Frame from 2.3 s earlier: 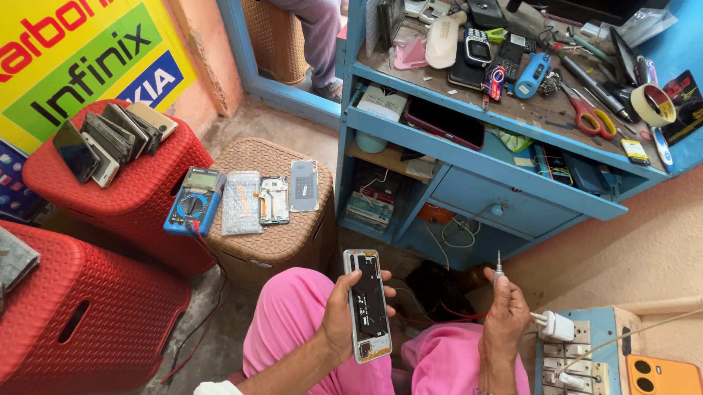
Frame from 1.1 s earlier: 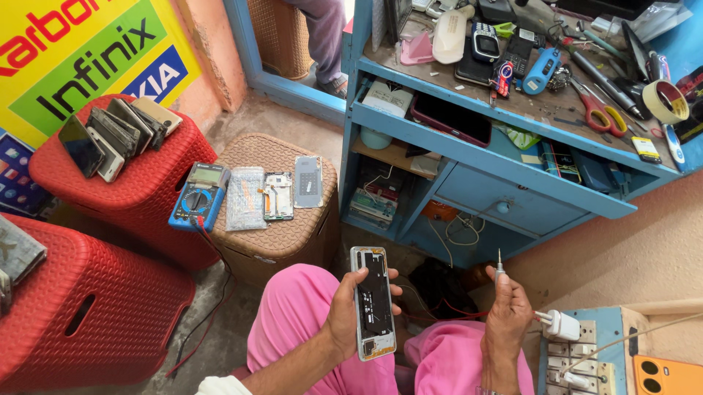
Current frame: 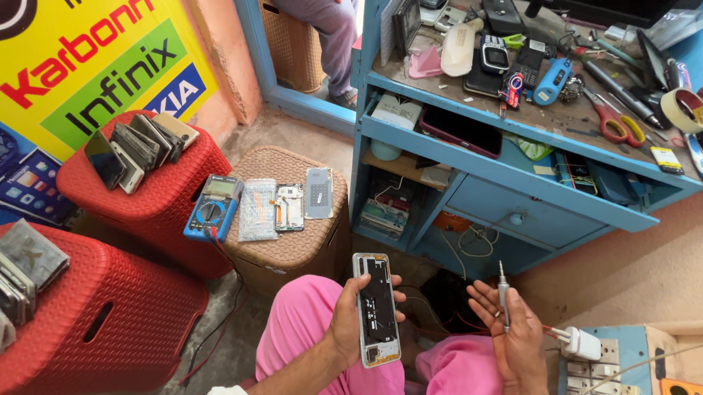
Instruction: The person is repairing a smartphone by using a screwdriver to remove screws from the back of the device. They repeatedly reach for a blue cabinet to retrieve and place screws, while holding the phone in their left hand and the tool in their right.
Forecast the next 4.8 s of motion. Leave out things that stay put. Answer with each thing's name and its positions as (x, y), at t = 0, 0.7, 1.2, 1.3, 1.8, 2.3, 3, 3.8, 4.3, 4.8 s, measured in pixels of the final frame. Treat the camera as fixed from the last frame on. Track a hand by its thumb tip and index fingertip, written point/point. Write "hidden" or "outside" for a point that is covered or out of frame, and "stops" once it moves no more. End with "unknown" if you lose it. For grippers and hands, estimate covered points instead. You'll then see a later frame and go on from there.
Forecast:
small grey precision screwdriver: (503, 293) (500, 285) (496, 285) (496, 287) (493, 287) (491, 287) (486, 285) stops
right hand: (515, 290)/(492, 290) (504, 288)/(495, 288) (500, 289)/(494, 291) (500, 289)/(494, 291) (497, 288)/(490, 291) (494, 289)/(489, 292) (491, 289)/(486, 292) stops

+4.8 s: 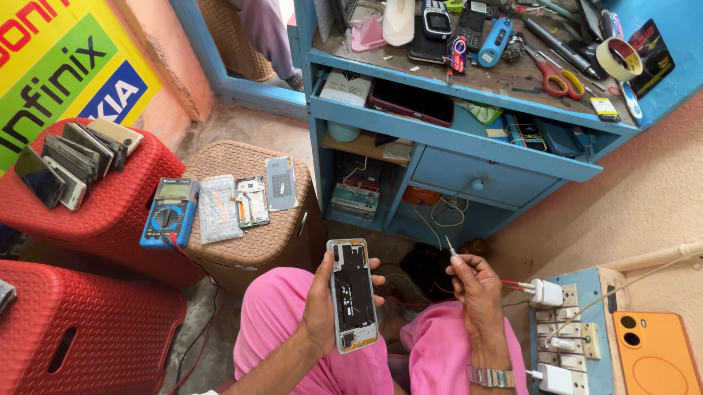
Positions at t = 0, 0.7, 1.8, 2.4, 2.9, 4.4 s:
small grey precision screwdriver: (454, 256) (452, 257) (491, 253) (464, 251) (374, 290) (509, 237)
right hand: (457, 260)/(457, 258) (459, 258)/(455, 259) (483, 256)/(494, 252) (457, 257)/(464, 243) (385, 304)/(385, 286) (517, 246)/(496, 242)

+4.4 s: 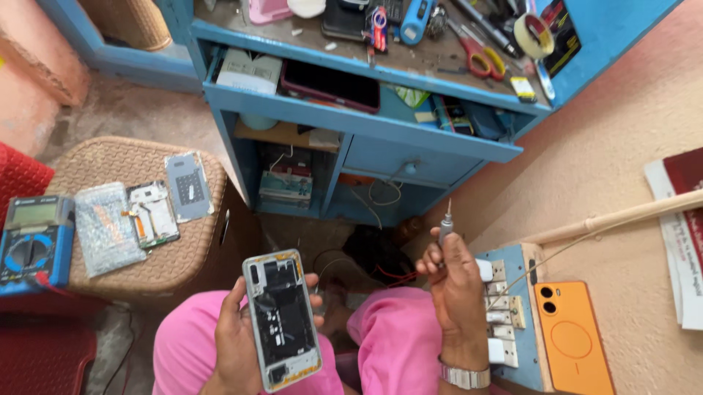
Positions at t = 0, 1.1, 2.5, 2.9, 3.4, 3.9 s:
small grey precision screwdriver: (446, 226) (461, 40) (447, 35) (453, 30) (444, 41) (443, 39)
right hand: (454, 235)/(434, 231) (448, 55)/(451, 54) (438, 55)/(450, 48) (442, 46)/(452, 48) (432, 58)/(437, 50) (433, 56)/(435, 48)

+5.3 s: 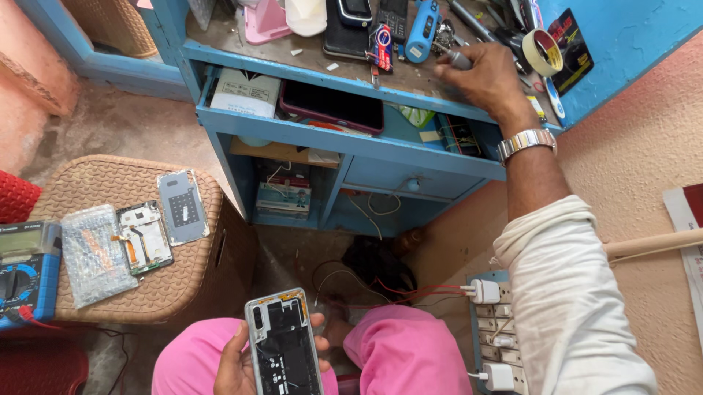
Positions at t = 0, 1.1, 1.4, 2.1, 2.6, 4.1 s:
opened smartphone without back cover: (282, 351) (280, 346) (279, 347) (283, 350) (283, 350) (227, 311)
small grey precision screwdriver: (457, 58) (450, 42) (449, 45) (439, 67) (459, 62) (462, 157)
left hand: (243, 324)/(293, 301) (244, 323)/(292, 300) (243, 323)/(292, 300) (244, 323)/(293, 301) (243, 324)/(292, 300) (164, 289)/(223, 253)
right hand: (438, 71)/(443, 63) (443, 47)/(451, 33) (452, 51)/(453, 40) (436, 72)/(436, 68) (449, 72)/(449, 65) (421, 153)/(410, 133)

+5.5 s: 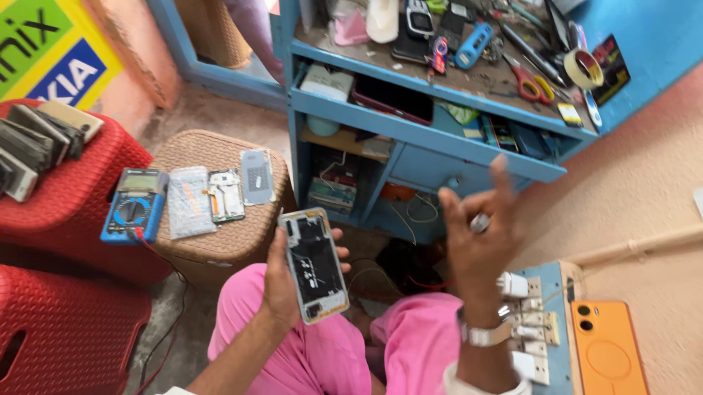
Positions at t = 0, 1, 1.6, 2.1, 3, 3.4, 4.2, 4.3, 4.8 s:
opened smartphone without back cover: (313, 266) (315, 270) (314, 271) (308, 270) (302, 262) (298, 253) (309, 275) (306, 279) (304, 279)
small grey precision screwdriver: (479, 224) (436, 263) (435, 262) (632, 334) (580, 273) (646, 221) (513, 76) (509, 77) (518, 74)
left hand: (277, 230)/(325, 222) (279, 231)/(328, 227) (279, 232)/(328, 229) (273, 231)/(320, 225) (262, 228)/(307, 217) (259, 221)/(303, 210) (275, 246)/(315, 239) (273, 251)/(311, 245) (271, 250)/(310, 247)
right hand: (443, 196)/(497, 165) (422, 246)/(427, 230) (423, 243)/(427, 237) outside/(660, 321) (589, 226)/(575, 240) (645, 167)/(633, 181) (498, 92)/(499, 89) (495, 91)/(494, 86) (507, 89)/(503, 83)

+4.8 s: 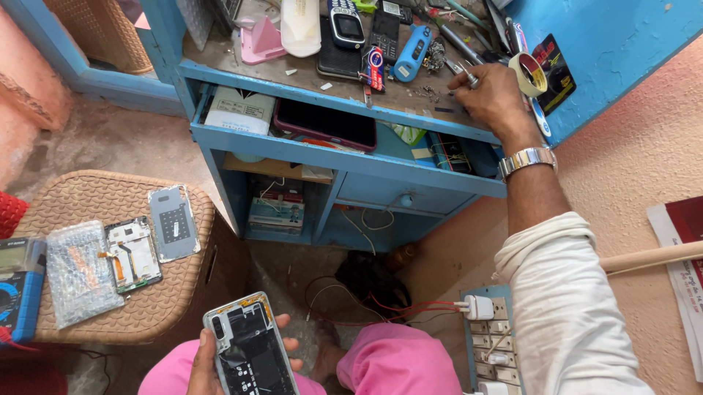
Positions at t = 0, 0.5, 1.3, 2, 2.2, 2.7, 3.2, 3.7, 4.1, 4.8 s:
small grey precision screwdriver: (469, 77) (462, 83) (453, 84) (448, 75) (443, 75) (447, 75) (457, 78) (446, 72) (457, 73) (464, 70)
right hand: (459, 94)/(453, 86) (449, 100)/(447, 92) (445, 99)/(440, 93) (434, 86)/(435, 81) (429, 88)/(434, 82) (435, 81)/(441, 80) (445, 88)/(451, 90) (435, 84)/(438, 85) (439, 86)/(444, 84) (446, 79)/(450, 80)

